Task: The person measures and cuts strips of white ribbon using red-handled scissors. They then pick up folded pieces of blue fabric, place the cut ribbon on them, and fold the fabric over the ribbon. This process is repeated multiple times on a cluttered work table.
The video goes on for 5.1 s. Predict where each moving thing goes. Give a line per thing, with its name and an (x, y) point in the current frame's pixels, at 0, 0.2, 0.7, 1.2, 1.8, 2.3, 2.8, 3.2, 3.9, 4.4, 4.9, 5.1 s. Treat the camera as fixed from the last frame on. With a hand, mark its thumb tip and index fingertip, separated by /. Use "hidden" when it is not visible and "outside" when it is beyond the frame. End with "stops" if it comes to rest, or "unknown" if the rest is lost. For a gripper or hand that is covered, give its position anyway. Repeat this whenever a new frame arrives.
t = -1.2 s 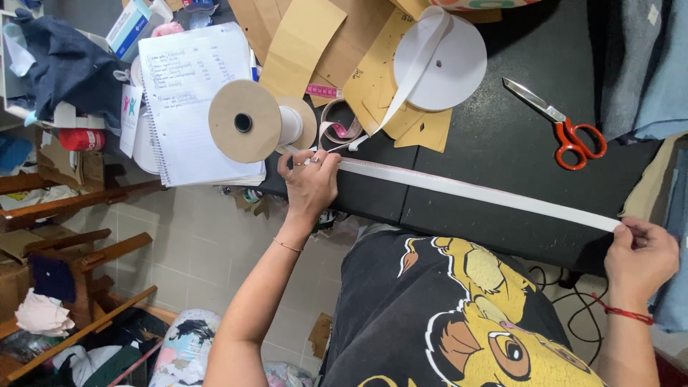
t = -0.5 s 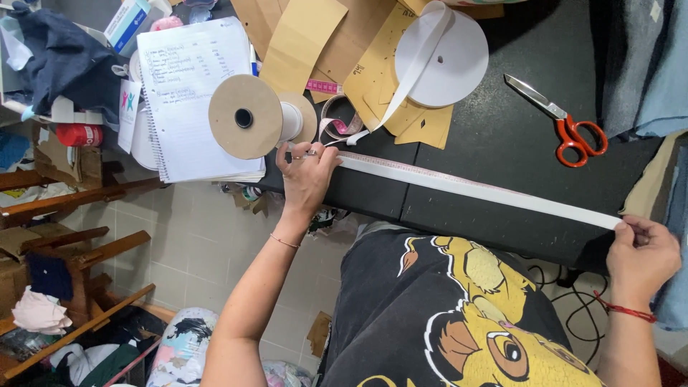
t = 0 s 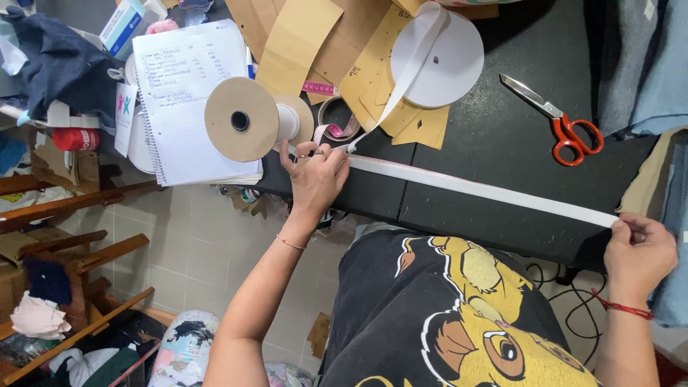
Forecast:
red-handled scissors: (556, 115) (556, 115) (550, 127) (492, 192) (491, 190) (563, 145) stops
white ribbon strip: (473, 188) (477, 188) (533, 191) (544, 194) (551, 193) (527, 184) (556, 202) (630, 216) outside outside hidden hidden
folded light blue fabric: (663, 67) (663, 67) (663, 67) (663, 67) (663, 67) (663, 67) (663, 67) outside (593, 120) (570, 120) (652, 125) (632, 132)
left hand: (345, 154)/(340, 164) (345, 158)/(342, 164) (444, 147)/(439, 146) (476, 134)/(467, 131) (482, 149)/(472, 145) (450, 149)/(461, 140) (687, 74)/outside outside (597, 189)/(594, 167) (488, 123)/(495, 110) (614, 142)/(622, 131) (587, 120)/(565, 102)
right hand: (624, 223)/(623, 218) (626, 224)/(628, 212) (554, 161)/(559, 140) (513, 235)/(483, 217) (496, 235)/(485, 206) (563, 184)/(579, 149) (480, 178)/(482, 171) (648, 270)/(665, 285) outside outside (680, 140)/(661, 145) (620, 148)/(621, 154)

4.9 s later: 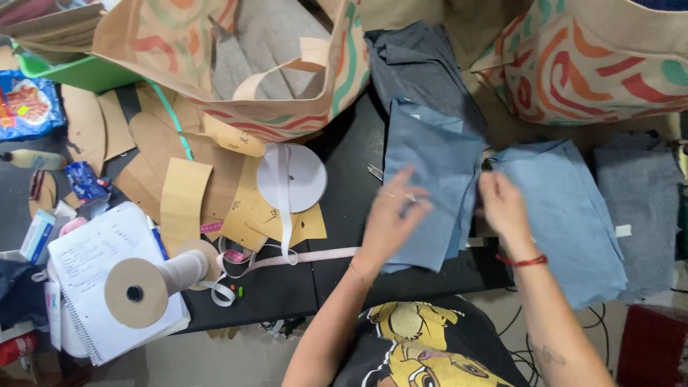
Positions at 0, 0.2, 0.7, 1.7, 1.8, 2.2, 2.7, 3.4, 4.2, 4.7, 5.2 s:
folded light blue fabric: (432, 185) (434, 187) (619, 235) (518, 238) stops
white ribbon length from the roll: (284, 199) (284, 199) (284, 199) (290, 220) (284, 223) (350, 299) (335, 284) (332, 297) (372, 261) (367, 260) (364, 260)
left hand: (418, 204)/(419, 195) (411, 185)/(395, 174) (552, 260)/(547, 211) (275, 220)/(278, 214) (265, 222)/(273, 214) (314, 296)/(303, 295) (304, 281)/(292, 281) (263, 306)/(242, 310) (271, 270)/(268, 277) (248, 274)/(254, 281) (240, 273)/(249, 275)
right hand: (476, 177)/(472, 181) (447, 193)/(458, 193) (626, 236)/(653, 219) (294, 226)/(306, 216) (293, 233)/(299, 222) (390, 304)/(385, 307) (439, 275)/(441, 263) (421, 281)/(411, 280) (490, 246)/(505, 231) (492, 244)/(500, 242) (484, 244)/(491, 239)

